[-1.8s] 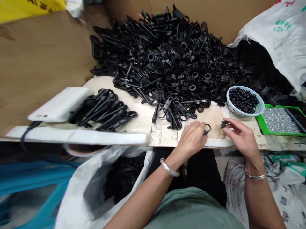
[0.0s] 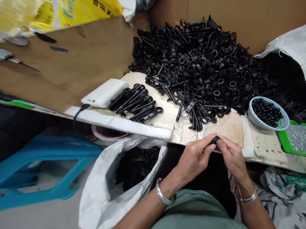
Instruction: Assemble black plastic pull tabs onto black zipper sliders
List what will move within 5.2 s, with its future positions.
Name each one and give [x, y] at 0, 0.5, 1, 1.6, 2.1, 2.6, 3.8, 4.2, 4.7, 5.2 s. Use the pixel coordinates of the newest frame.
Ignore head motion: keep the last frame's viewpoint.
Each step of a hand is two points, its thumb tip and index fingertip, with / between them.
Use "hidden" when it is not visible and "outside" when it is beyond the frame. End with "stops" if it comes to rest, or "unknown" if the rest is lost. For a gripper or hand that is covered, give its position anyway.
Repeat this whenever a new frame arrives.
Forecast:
black plastic pull tab with loop: hidden hidden [219, 137] [216, 134] [214, 133] [214, 136] hidden hidden hidden hidden
small black ribbed ring: hidden hidden hidden [232, 129] [231, 130] [219, 132] hidden hidden hidden hidden
black plastic pull tab with loop: hidden hidden hidden hidden hidden [214, 107] [214, 107] [213, 106] [223, 134] [218, 140]
left hand: [212, 145]/[218, 134] [150, 102]/[154, 95] [223, 142]/[227, 141] [224, 139]/[221, 129] [221, 142]/[218, 126] [218, 145]/[220, 126] [145, 103]/[147, 96] [153, 102]/[151, 93] [221, 137]/[226, 128] [221, 145]/[219, 138]
right hand: [217, 139]/[209, 136] [214, 119]/[210, 117] [230, 120]/[226, 113] [232, 131]/[229, 130] [229, 134]/[228, 127] [219, 135]/[217, 129] [221, 116]/[220, 110] [221, 107]/[220, 104] [231, 119]/[229, 117] unknown

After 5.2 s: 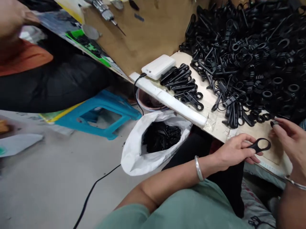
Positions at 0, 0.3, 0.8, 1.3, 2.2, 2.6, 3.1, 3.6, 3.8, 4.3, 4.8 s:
small black ribbed ring: hidden [271, 135] [274, 135] [261, 141] hidden hidden hidden hidden hidden hidden hidden
black plastic pull tab with loop: [248, 119] [248, 119] [248, 119] [248, 119] [248, 119] [248, 119] [259, 129] [260, 142] [258, 138] [256, 138] [253, 140]
small black ribbed ring: hidden hidden hidden hidden hidden hidden hidden hidden hidden [271, 117] [274, 133]
left hand: [260, 153]/[259, 144] [262, 158]/[265, 145] [260, 153]/[263, 139] [264, 157]/[272, 140] [229, 112]/[231, 103] [203, 85]/[203, 84] [235, 123]/[237, 121] [266, 140]/[252, 117] [267, 142]/[255, 125] [258, 148]/[257, 132] [266, 147]/[263, 139]

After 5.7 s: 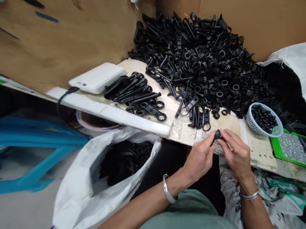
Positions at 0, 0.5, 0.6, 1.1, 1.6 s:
black plastic pull tab with loop: [215, 138] [216, 146] [216, 146] hidden hidden
small black ribbed ring: [219, 134] [220, 145] [219, 145] hidden hidden
black plastic pull tab with loop: [207, 118] [207, 118] [207, 118] [208, 118] [213, 128]
left hand: [215, 145]/[222, 130] [219, 150]/[221, 138] [217, 150]/[220, 138] [153, 92]/[155, 84] [190, 115]/[196, 104]
right hand: [220, 139]/[217, 131] [219, 148]/[214, 140] [217, 147]/[208, 145] [205, 125]/[209, 117] [223, 129]/[220, 128]

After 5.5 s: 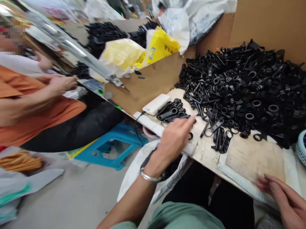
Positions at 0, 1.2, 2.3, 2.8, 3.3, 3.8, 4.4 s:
black plastic pull tab with loop: hidden [228, 154] [235, 157] [233, 158] [232, 161] [231, 164] [240, 172]
small black ribbed ring: hidden hidden [249, 153] [240, 156] [240, 158] [237, 161] [244, 172]
left hand: [189, 127]/[194, 118] [238, 154]/[239, 153] [242, 167]/[242, 154] [243, 170]/[246, 153] [238, 172]/[247, 158] [234, 173]/[244, 160] [241, 177]/[249, 169]
right hand: [268, 185]/[264, 176] [240, 167]/[231, 167] [249, 154]/[242, 151] [242, 161]/[238, 152] [241, 164]/[239, 153] [237, 170]/[232, 154] [240, 174]/[229, 181]

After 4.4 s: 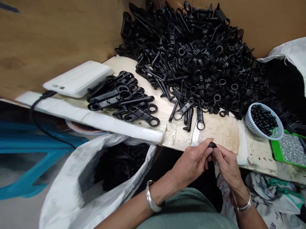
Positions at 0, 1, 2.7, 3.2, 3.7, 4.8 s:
black plastic pull tab with loop: [211, 146] [155, 107] stops
small black ribbed ring: [214, 145] [161, 103] stops
black plastic pull tab with loop: [200, 118] hidden hidden hidden [212, 142] [208, 142]
small black ribbed ring: [222, 114] [222, 131] hidden hidden [215, 141] [212, 140]
left hand: [213, 150]/[218, 141] [202, 126]/[208, 129] unknown
right hand: [212, 147]/[203, 156] [225, 131]/[226, 141] unknown

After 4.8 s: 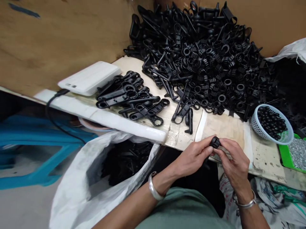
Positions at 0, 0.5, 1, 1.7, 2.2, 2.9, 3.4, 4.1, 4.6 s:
black plastic pull tab with loop: [212, 144] [216, 149] [208, 141] [179, 121] [164, 111] stops
small black ribbed ring: [216, 142] [219, 147] [211, 140] [184, 118] [170, 107] stops
black plastic pull tab with loop: hidden hidden hidden [201, 121] [207, 132] [199, 134] [198, 136] [200, 136] [207, 135]
small black ribbed ring: hidden hidden hidden hidden hidden [216, 109] hidden hidden [216, 135]
left hand: [217, 148]/[225, 144] [221, 154]/[224, 145] [207, 147]/[210, 133] [159, 106]/[165, 100] [202, 130]/[204, 127] [206, 141]/[206, 131] [207, 144]/[208, 133] [213, 147]/[210, 131] [214, 142]/[214, 127]
right hand: [219, 149]/[218, 141] [219, 155]/[217, 143] [208, 143]/[203, 150] [203, 128]/[203, 123] [213, 142]/[209, 138] [216, 113]/[214, 109] unknown

